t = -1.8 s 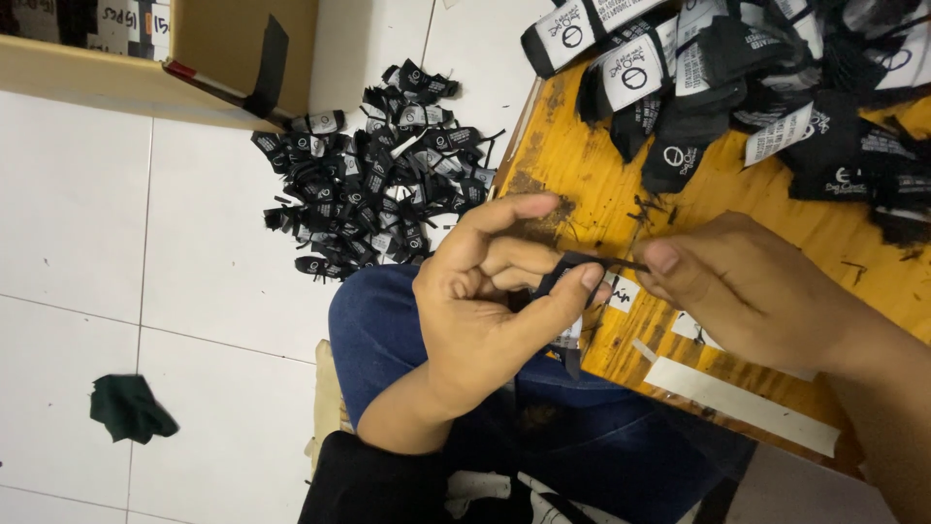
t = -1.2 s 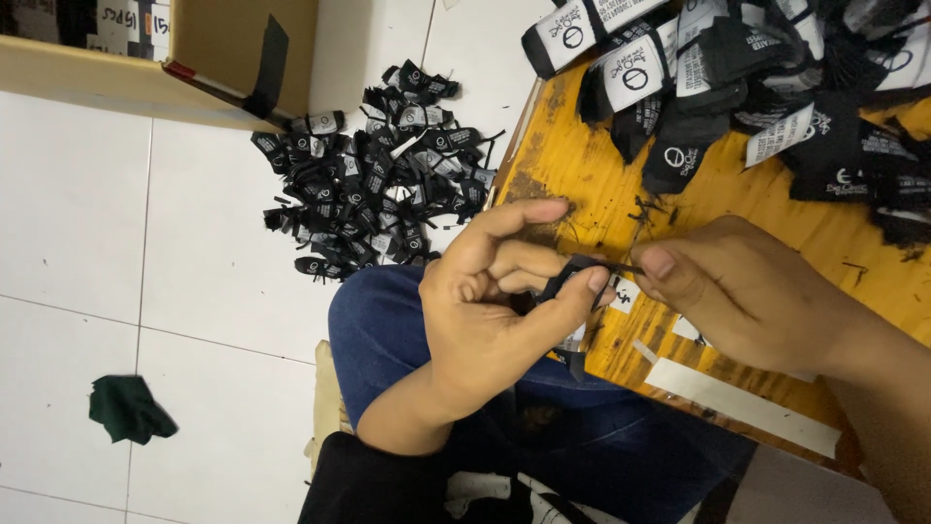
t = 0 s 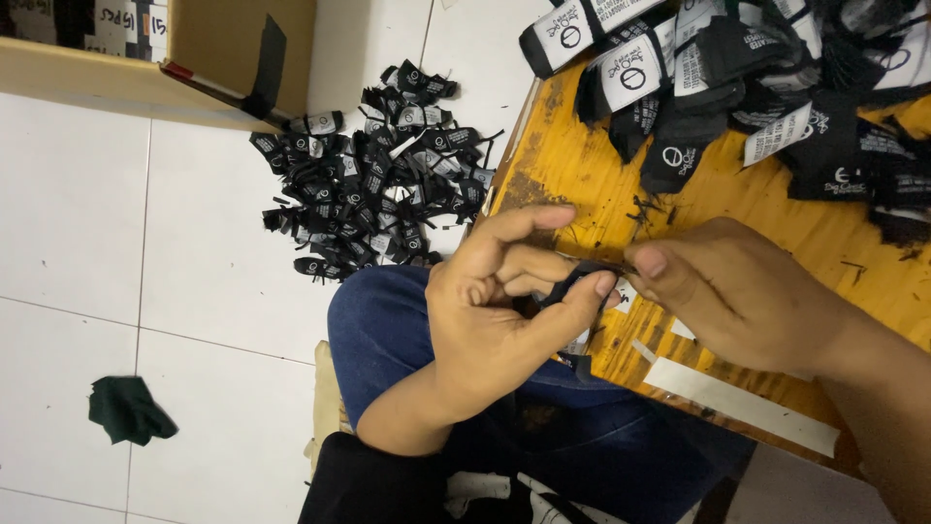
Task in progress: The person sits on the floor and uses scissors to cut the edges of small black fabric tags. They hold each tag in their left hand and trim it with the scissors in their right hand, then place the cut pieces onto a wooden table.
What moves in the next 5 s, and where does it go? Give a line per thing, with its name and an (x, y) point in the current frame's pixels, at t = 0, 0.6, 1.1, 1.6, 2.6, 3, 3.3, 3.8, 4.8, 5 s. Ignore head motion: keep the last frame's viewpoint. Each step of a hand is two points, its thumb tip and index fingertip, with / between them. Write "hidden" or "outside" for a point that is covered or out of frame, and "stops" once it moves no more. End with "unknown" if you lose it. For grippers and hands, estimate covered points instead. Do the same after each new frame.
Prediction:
bundle of black fabric tags: (579, 303) (587, 290) (587, 273) (608, 258) (619, 274) (623, 274) (605, 287) (581, 275) stops
black thread snip scissors: (621, 268) (690, 231) (740, 239) (785, 386) (742, 250) (761, 252) (717, 233) (654, 259) (641, 262) (640, 263)
left hand: (609, 280)/(567, 214) (626, 297)/(567, 203) (609, 285)/(570, 200) (613, 271)/(541, 154) (632, 281)/(582, 202) (651, 288)/(636, 220) (615, 272)/(617, 266) (601, 263)/(595, 253) (588, 255)/(588, 242) (590, 256)/(587, 242)
right hand: (641, 263)/(672, 315) (715, 237)/(689, 282) (654, 279)/(650, 267) (768, 411)/(753, 426) (635, 269)/(653, 254) (654, 262)/(656, 255) (704, 232)/(658, 223) (677, 244)/(674, 312) (654, 245)/(677, 315) (654, 249)/(674, 316)

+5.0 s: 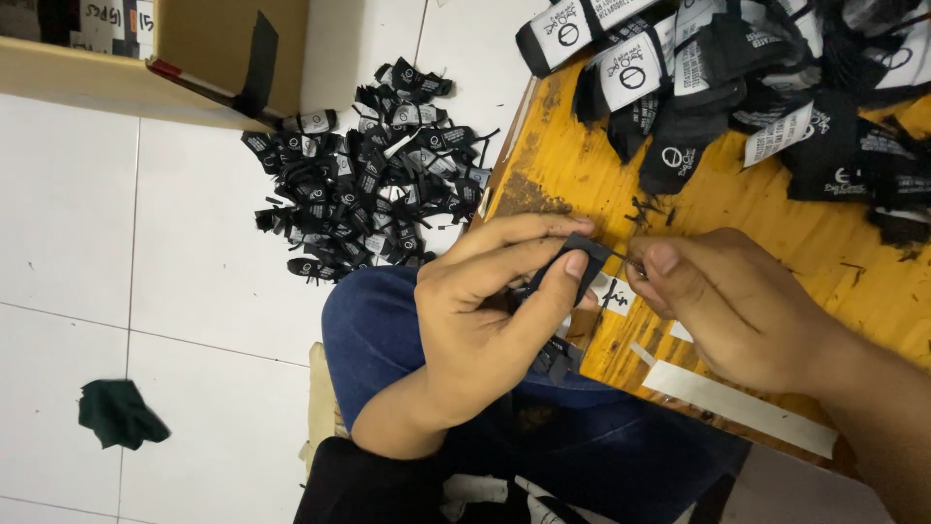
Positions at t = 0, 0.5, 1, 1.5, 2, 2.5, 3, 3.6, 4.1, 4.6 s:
bundle of black fabric tags: (573, 281) (571, 280) (572, 279) (572, 282) (571, 282) (573, 283) (579, 284) (587, 290) stops
left hand: (583, 259)/(580, 245) (580, 258)/(582, 245) (580, 258)/(582, 245) (582, 259)/(582, 245) (581, 259)/(580, 250) (581, 261)/(580, 252) (586, 269)/(585, 260) (606, 281)/(609, 268) stops

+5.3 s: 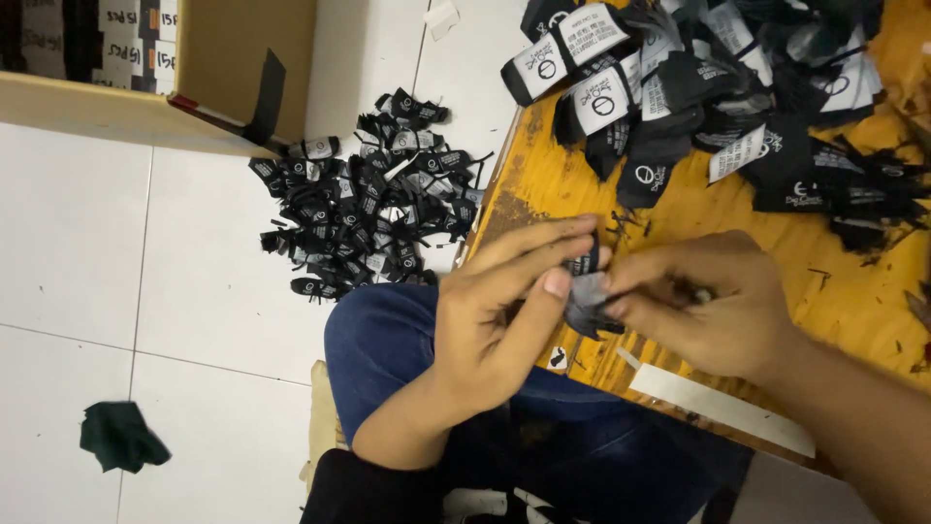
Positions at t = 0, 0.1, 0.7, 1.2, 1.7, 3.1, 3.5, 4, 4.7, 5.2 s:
bundle of black fabric tags: (585, 291) (575, 290) (589, 298) (575, 305) (568, 310) stops
black thread snip scissors: (689, 293) (674, 321) (714, 253) (651, 248) (618, 270) stops
left hand: (563, 275)/(590, 239) (568, 270)/(577, 232) (625, 312)/(573, 195) (572, 277)/(563, 259) (571, 280)/(564, 266) (565, 279)/(559, 266) stops
right hand: (605, 308)/(608, 291) (595, 338)/(590, 324) (618, 289)/(625, 273) (655, 252)/(643, 290) (633, 253)/(643, 314) (630, 259)/(646, 316) stops

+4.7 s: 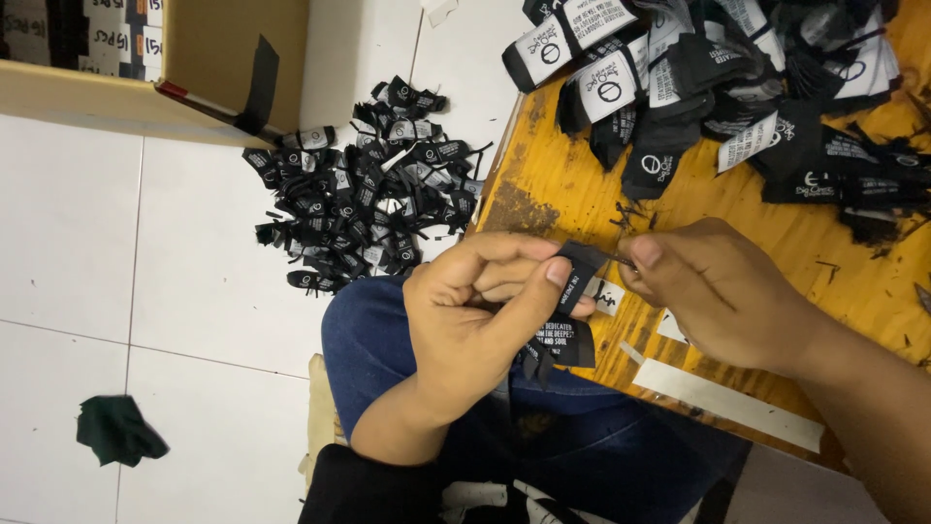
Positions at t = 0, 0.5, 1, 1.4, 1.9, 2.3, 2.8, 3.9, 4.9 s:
left hand: (564, 275)/(557, 257) (569, 277)/(561, 259) (567, 277)/(560, 259) (576, 281)/(568, 263) (581, 282)/(576, 264) (578, 282)/(573, 264) (573, 281)/(570, 264) (587, 283)/(585, 270) (571, 272)/(560, 245)

